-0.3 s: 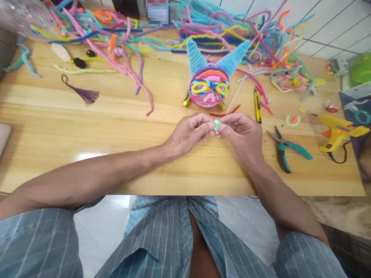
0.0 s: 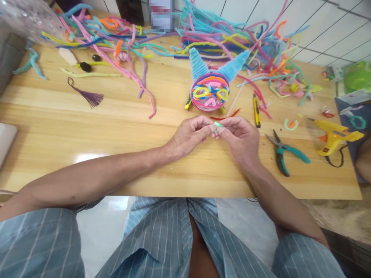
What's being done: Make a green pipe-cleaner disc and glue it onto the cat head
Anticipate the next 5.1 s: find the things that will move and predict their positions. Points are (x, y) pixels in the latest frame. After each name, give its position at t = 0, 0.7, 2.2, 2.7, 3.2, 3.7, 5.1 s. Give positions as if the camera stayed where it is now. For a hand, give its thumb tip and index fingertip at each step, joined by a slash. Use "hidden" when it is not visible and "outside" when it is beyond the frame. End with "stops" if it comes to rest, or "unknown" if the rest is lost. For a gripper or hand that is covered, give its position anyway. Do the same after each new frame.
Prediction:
green pipe-cleaner disc: (217, 125) (219, 124) (217, 131) (217, 130) (217, 132) (217, 133) (228, 140)
teal-handled pliers: (283, 149) (283, 149) (283, 149) (283, 149) (283, 149) (283, 149) (249, 140)
left hand: (226, 127)/(213, 133) (225, 128)/(218, 132) (222, 135)/(215, 137) (222, 130)/(214, 134) (216, 131)/(211, 134) (218, 134)/(212, 134) (235, 142)/(224, 144)
right hand: (214, 128)/(219, 126) (216, 127)/(223, 125) (216, 128)/(218, 127) (217, 128)/(218, 125) (223, 135)/(224, 127) (273, 158)/(288, 146) (242, 143)/(245, 132)

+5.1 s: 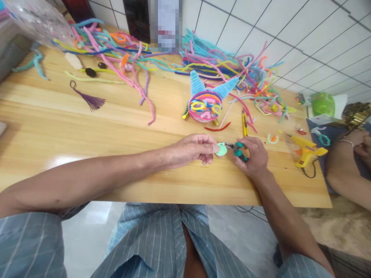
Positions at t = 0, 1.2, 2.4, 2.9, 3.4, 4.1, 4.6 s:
green pipe-cleaner disc: (221, 149) (224, 150) (212, 136) (210, 131) (211, 134) (212, 139) (214, 141)
teal-handled pliers: (238, 150) (237, 151) (259, 157) stops
left hand: (227, 151)/(217, 153) (230, 151)/(219, 153) (217, 137)/(206, 140) (216, 132)/(206, 137) (218, 135)/(207, 141) (214, 136)/(207, 140) (217, 140)/(209, 142)
right hand: (232, 152)/(235, 143) (228, 153)/(237, 140) (214, 145)/(220, 134) (207, 135)/(212, 131) (209, 135)/(210, 135) (211, 139)/(210, 136) (211, 142)/(213, 133)

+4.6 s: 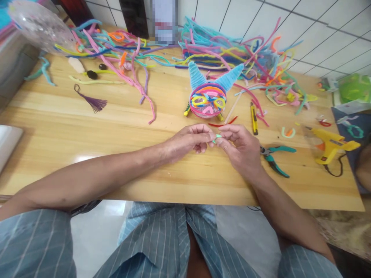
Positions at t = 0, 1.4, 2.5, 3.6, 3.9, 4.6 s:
left hand: (220, 137)/(212, 139) (224, 140)/(214, 139) (224, 145)/(216, 144) (221, 138)/(216, 135) (223, 139)/(216, 138) (217, 137)/(210, 139)
right hand: (215, 139)/(216, 130) (214, 138)/(218, 138) (215, 142)/(219, 143) (214, 136)/(222, 135) (214, 137)/(220, 134) (213, 137)/(219, 137)

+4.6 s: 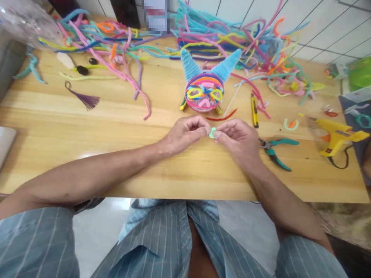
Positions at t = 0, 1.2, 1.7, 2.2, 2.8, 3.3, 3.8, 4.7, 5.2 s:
teal-handled pliers: (272, 148) (272, 148) (272, 148) (272, 147) (270, 152) (248, 144) (260, 138) stops
right hand: (210, 132)/(216, 131) (213, 130)/(215, 128) (216, 138)/(219, 125) (268, 159)/(277, 142) (269, 161)/(261, 152) (245, 152)/(248, 139) (214, 132)/(213, 128) (207, 132)/(216, 126) (218, 127)/(218, 131)

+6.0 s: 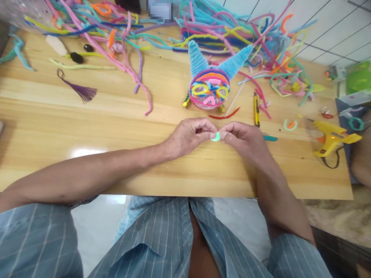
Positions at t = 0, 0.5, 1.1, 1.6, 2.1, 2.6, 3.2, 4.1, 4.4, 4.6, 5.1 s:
left hand: (217, 136)/(215, 137) (218, 135)/(214, 137) (217, 141)/(215, 141) (216, 139)/(215, 140) (215, 133)/(212, 135) (221, 133)/(211, 134) (224, 129)/(211, 129) (224, 132)/(214, 129) (226, 135)/(214, 133) (228, 139)/(217, 134) (223, 136)/(212, 134)
right hand: (217, 134)/(219, 137) (215, 134)/(218, 137) (218, 138)/(219, 141) (216, 136)/(219, 140) (219, 128)/(219, 132) (217, 132)/(217, 127) (216, 135)/(218, 121) (214, 132)/(216, 128) (214, 131)/(217, 132) (217, 129)/(219, 132) (214, 131)/(216, 133)

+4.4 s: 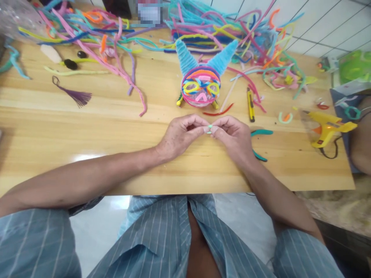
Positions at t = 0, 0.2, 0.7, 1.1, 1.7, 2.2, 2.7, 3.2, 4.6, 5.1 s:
green pipe-cleaner disc: (210, 128) (211, 127) (207, 127) (210, 126) (212, 129) (210, 130) (211, 132) (208, 125) (203, 119) (203, 118)
yellow hot glue gun: (330, 127) (330, 127) (330, 127) (330, 127) (330, 127) (330, 127) (330, 125) (320, 114) (251, 121) (246, 123)
left hand: (219, 130)/(208, 129) (220, 134)/(211, 130) (216, 131)/(206, 130) (218, 131)/(209, 130) (219, 131)/(206, 130) (218, 131)/(205, 132) (217, 133)/(213, 128) (212, 125)/(212, 117) (209, 117)/(203, 115) (210, 116)/(201, 110)
right hand: (207, 127)/(211, 128) (210, 125)/(213, 128) (207, 126)/(211, 129) (212, 127)/(214, 128) (213, 127)/(216, 128) (327, 148)/(351, 150) (308, 129)/(315, 130) (279, 126)/(283, 116) (234, 133)/(236, 126) (234, 133)/(235, 129)

